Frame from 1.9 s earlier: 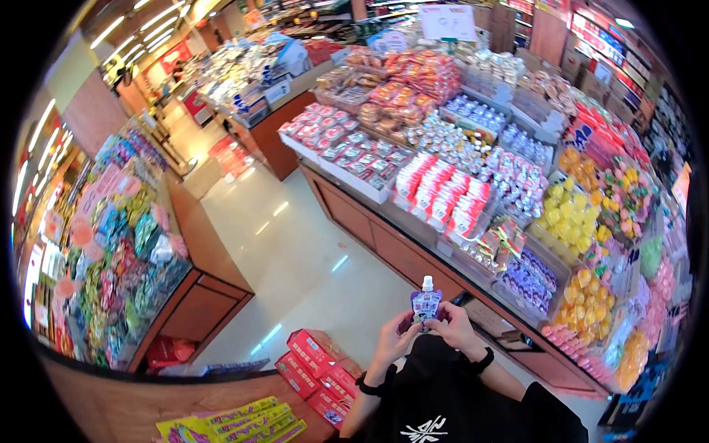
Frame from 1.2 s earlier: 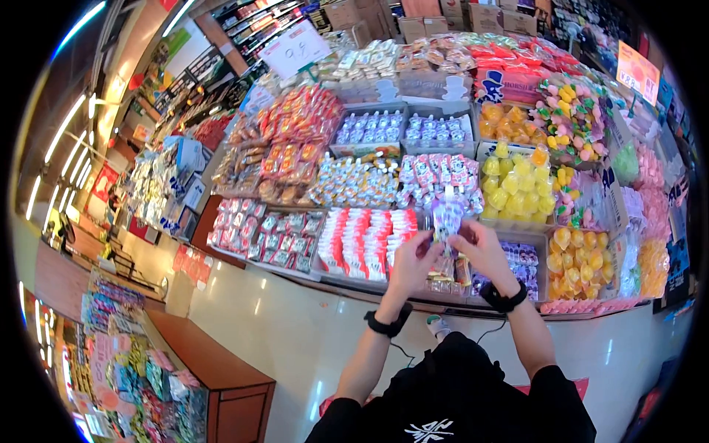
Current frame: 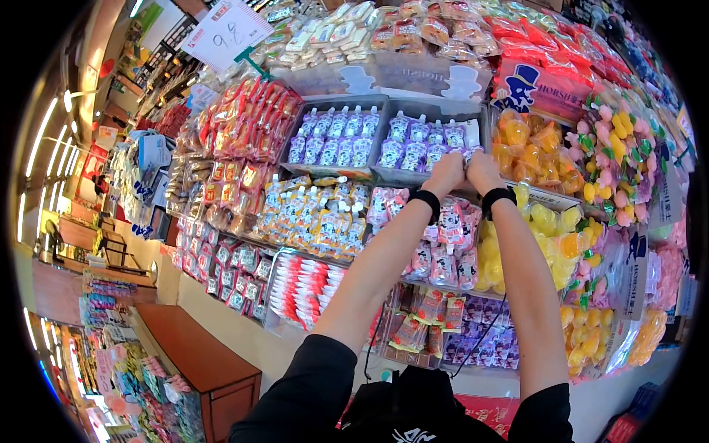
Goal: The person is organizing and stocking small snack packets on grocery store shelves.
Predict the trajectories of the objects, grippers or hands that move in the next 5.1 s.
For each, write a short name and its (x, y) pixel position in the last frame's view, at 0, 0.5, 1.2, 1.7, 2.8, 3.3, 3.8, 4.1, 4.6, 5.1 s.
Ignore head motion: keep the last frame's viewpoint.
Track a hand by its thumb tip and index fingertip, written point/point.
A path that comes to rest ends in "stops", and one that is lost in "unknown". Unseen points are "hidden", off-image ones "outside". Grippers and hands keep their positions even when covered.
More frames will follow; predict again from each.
left hand: (464, 169)/(460, 165) (459, 166)/(460, 161) (443, 195)/(442, 184) (416, 420)/(417, 416) outside outside outside unknown
right hand: (469, 163)/(475, 157) (463, 165)/(471, 163) (488, 208)/(487, 200) outside/(409, 441) outside outside outside unknown

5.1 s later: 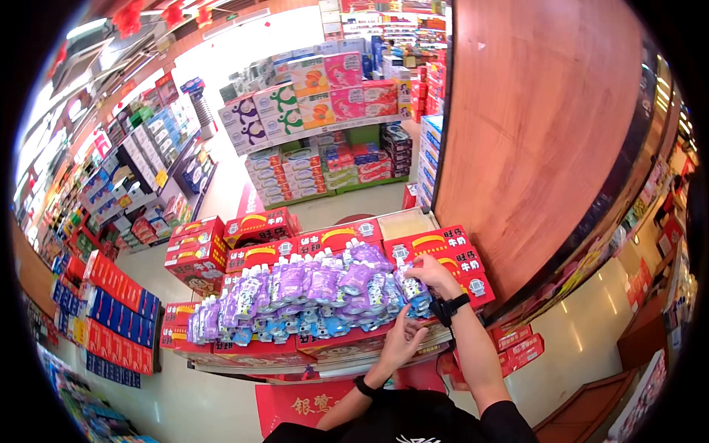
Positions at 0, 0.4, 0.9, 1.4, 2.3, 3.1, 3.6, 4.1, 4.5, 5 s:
purple spouted drink pouch: (409, 284) (437, 272) (506, 350) (576, 399) (617, 410) hidden hidden hidden hidden hidden
left hand: (425, 328)/(408, 303) (421, 327)/(417, 310) (490, 360)/(492, 353) (563, 402)/(566, 395) (611, 408)/(612, 406) unknown
right hand: (404, 270)/(412, 258) (436, 270)/(439, 255) (507, 355)/(513, 340) (568, 404)/(571, 400) (609, 412)/(612, 410) unknown

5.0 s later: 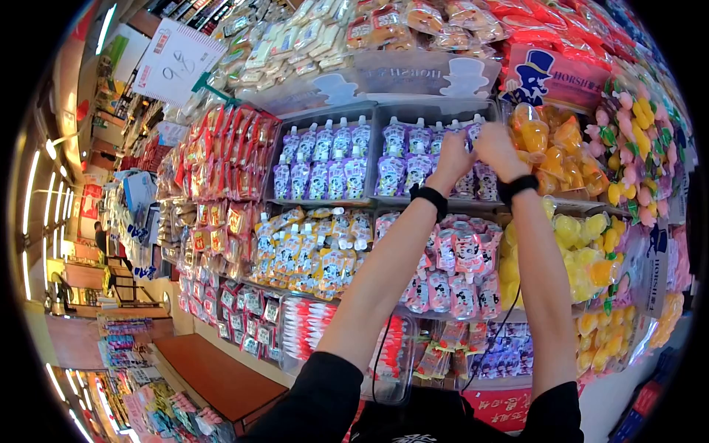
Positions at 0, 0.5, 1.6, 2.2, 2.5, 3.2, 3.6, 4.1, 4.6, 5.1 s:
purple spouted drink pouch: (475, 132) (458, 171) hidden hidden hidden hidden hidden hidden hidden hidden
left hand: (478, 149)/(467, 133) (433, 370)/(431, 359) outside outside outside unknown
right hand: (479, 141)/(481, 132) (461, 382)/(453, 374) unknown

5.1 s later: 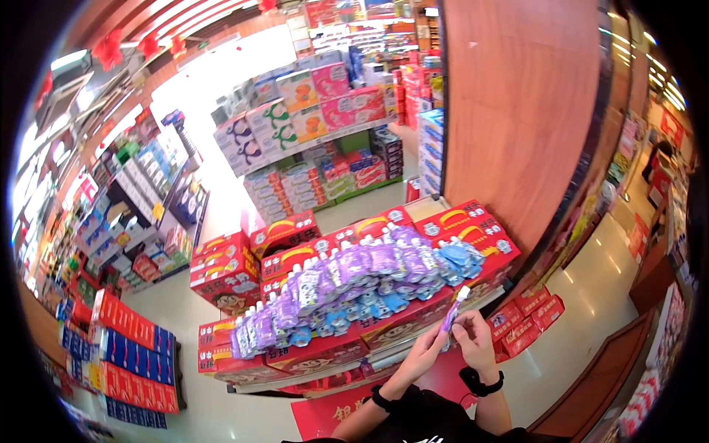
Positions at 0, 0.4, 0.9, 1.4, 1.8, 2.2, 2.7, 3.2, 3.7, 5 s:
purple spouted drink pouch: (451, 316) (504, 349) (560, 380) (585, 375) (607, 348) (615, 352) (641, 360) hidden hidden hidden
left hand: (447, 331)/(453, 318) (524, 352)/(526, 352) (590, 377)/(586, 379) (615, 361)/(614, 361) (631, 336)/(632, 335) (639, 339)/(640, 340) (657, 353)/(658, 354) unknown
right hand: (455, 324)/(457, 322) (532, 357)/(537, 351) (591, 385)/(594, 384) (615, 367)/(615, 367) (636, 339)/(635, 340) (641, 344)/(641, 345) (664, 355)/(662, 358) unknown

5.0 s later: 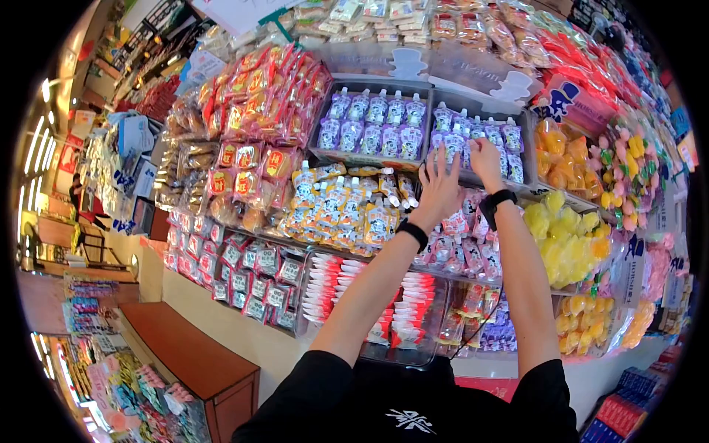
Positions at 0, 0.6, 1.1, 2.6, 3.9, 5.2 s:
left hand: (464, 190)/(457, 153) (433, 348)/(439, 334) (425, 380)/(423, 375) outside unknown
right hand: (470, 141)/(474, 142) (449, 357)/(449, 353) (431, 393)/(430, 388) outside unknown

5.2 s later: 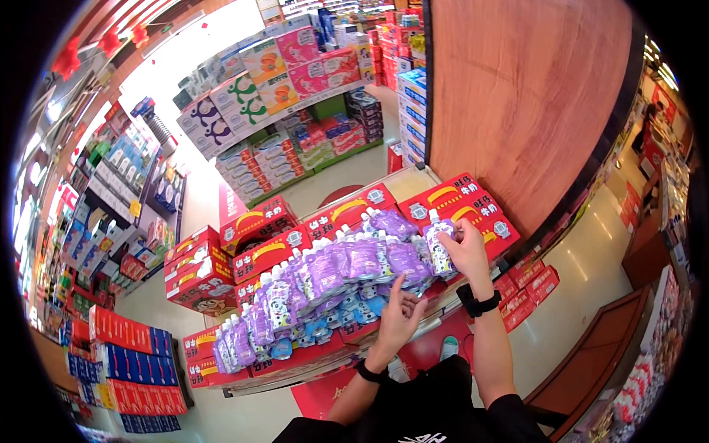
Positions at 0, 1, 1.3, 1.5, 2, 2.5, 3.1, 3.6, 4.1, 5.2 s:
purple spouted drink pouch: (441, 246) (592, 345) (614, 348) (625, 353) (647, 355) hidden hidden hidden hidden hidden
left hand: (424, 300)/(401, 271) (586, 349)/(587, 340) (607, 350)/(609, 344) (615, 354)/(619, 350) (642, 352)/(643, 350) (655, 371)/(656, 371) unknown
right hand: (439, 233)/(450, 232) (594, 345)/(598, 345) (613, 353)/(614, 353) (625, 356)/(624, 360) (647, 354)/(645, 356) unknown

